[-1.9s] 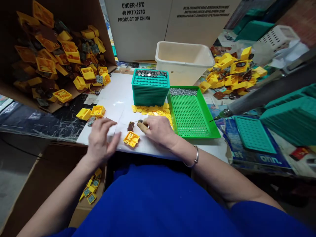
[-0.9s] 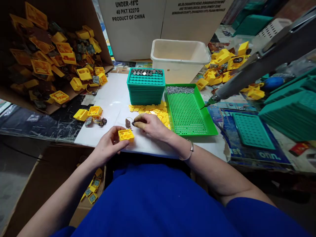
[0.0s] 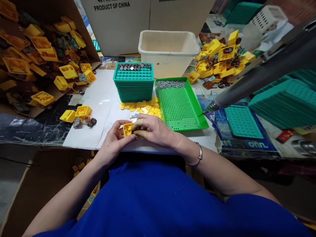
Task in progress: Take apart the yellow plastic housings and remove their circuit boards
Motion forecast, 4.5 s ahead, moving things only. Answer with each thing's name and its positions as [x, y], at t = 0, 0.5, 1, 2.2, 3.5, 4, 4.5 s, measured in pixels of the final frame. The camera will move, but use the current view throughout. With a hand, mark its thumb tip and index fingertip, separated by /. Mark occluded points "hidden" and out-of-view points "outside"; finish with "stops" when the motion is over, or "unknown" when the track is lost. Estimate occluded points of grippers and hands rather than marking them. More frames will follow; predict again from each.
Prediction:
yellow plastic housing: [128, 130] [129, 130] [128, 140] [129, 133] [132, 134] [134, 134] [144, 132]
gray electric screwdriver: [262, 76] [262, 76] [262, 76] [262, 76] [262, 76] [262, 76] [274, 39]
small wired circuit board: hidden hidden hidden [131, 141] [131, 134] [133, 133] [145, 132]
left hand: [137, 136]/[131, 124] [135, 132]/[132, 123] [129, 145]/[133, 132] [133, 133]/[131, 125] [129, 134]/[135, 126] [133, 132]/[137, 125] [146, 131]/[149, 125]
right hand: [134, 132]/[133, 133] [136, 129]/[129, 127] [139, 131]/[127, 125] [137, 144]/[133, 142] [133, 132]/[127, 130] [135, 131]/[136, 125] [240, 63]/[220, 78]

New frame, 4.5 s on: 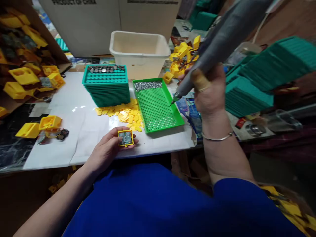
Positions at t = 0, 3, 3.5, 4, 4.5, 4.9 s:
yellow plastic housing: [125, 138] [116, 139] [113, 136] [113, 139] [110, 137] [111, 136]
gray electric screwdriver: [217, 47] [222, 28] stops
left hand: [126, 137]/[129, 130] [120, 134]/[121, 132] [110, 133]/[114, 128] [115, 142]/[115, 131] [120, 143]/[110, 126] [122, 142]/[110, 125]
right hand: [199, 67]/[186, 81] [154, 108]/[151, 94] [107, 73]/[106, 76] [105, 66]/[103, 72] [108, 123]/[107, 125] [111, 130]/[111, 131]

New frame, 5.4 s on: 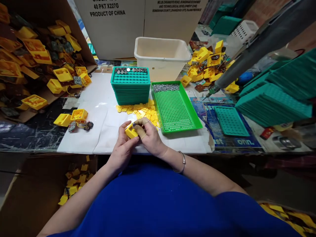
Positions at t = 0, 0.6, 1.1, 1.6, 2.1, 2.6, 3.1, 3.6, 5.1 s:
yellow plastic housing: [131, 131] [132, 134] [131, 134] [132, 137] [127, 140] [133, 140] [137, 138] [137, 138] [147, 138]
left hand: [139, 137]/[131, 122] [138, 138]/[132, 126] [138, 139]/[132, 125] [137, 141]/[137, 131] [129, 137]/[131, 133] [134, 131]/[138, 129] [141, 133]/[142, 131] [141, 134]/[143, 134] [155, 135]/[152, 134]
right hand: [134, 126]/[133, 127] [136, 130]/[135, 129] [134, 133]/[132, 134] [132, 136]/[140, 134] [134, 107]/[133, 112] [133, 130]/[133, 129] [144, 130]/[141, 132] [148, 141]/[145, 143] [228, 114]/[215, 96]

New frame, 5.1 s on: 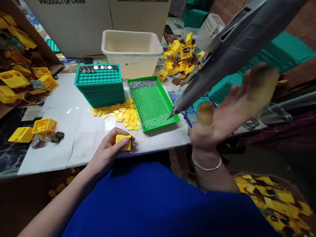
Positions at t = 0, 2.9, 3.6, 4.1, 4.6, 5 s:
yellow plastic housing: [44, 126] [44, 126] [53, 126] [94, 132] [103, 127] [104, 126]
yellow plastic housing: [22, 135] [22, 135] outside [29, 148] hidden hidden
small wired circuit board: [36, 142] [36, 142] [62, 139] [79, 137] [94, 128] [93, 129]
left hand: [132, 138]/[129, 137] [10, 163]/[11, 149] outside [34, 148]/[36, 142] [92, 134]/[94, 124] [90, 138]/[93, 136]

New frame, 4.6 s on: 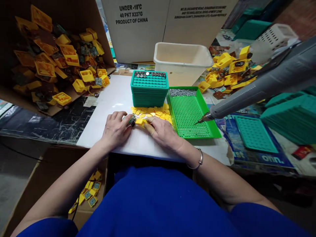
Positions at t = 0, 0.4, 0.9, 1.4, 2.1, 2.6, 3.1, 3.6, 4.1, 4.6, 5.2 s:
yellow plastic housing: [142, 122] [143, 122] [141, 126] [139, 131] [134, 128] [136, 127] [135, 127] [137, 125] [139, 126] [140, 134] [146, 134]
yellow plastic housing: hidden hidden hidden hidden [116, 132] [116, 132] [114, 128] [91, 119] [100, 120] stops
small wired circuit board: [132, 121] [131, 122] [130, 122] [129, 123] [124, 121] [125, 123] [132, 118] [138, 114] [147, 120] [147, 120] hidden
left hand: [130, 126]/[133, 117] [130, 129]/[130, 127] [123, 129]/[126, 131] [129, 125]/[128, 126] [121, 120]/[122, 121] [122, 122]/[126, 122] [119, 134]/[120, 119] [117, 127]/[118, 118] [139, 132]/[136, 125] [143, 138]/[139, 131] [153, 141]/[147, 129]
right hand: [144, 124]/[143, 124] [146, 120]/[144, 115] [128, 128]/[127, 125] [135, 122]/[141, 121] [134, 111]/[139, 112] [136, 106]/[140, 110] [138, 109]/[142, 107] [140, 119]/[144, 116] [148, 136]/[151, 135] [151, 133]/[148, 131] [150, 137]/[148, 137]

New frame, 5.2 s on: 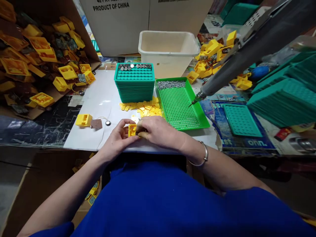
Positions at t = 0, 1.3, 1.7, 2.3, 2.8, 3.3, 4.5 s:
yellow plastic housing: [133, 131] [135, 142] [135, 142] [135, 130] [134, 130] [137, 133] [142, 131]
small wired circuit board: hidden [148, 128] [149, 129] [147, 138] [139, 144] [138, 135] [141, 131]
left hand: [141, 137]/[135, 125] [138, 145]/[142, 138] [136, 146]/[141, 136] [140, 136]/[140, 124] [139, 133]/[139, 125] [135, 133]/[142, 125] [141, 132]/[146, 123]
right hand: [139, 133]/[137, 134] [147, 136]/[141, 122] [144, 135]/[142, 123] [142, 141]/[138, 135] [144, 148]/[138, 145] [140, 135]/[136, 131] [142, 131]/[143, 126]

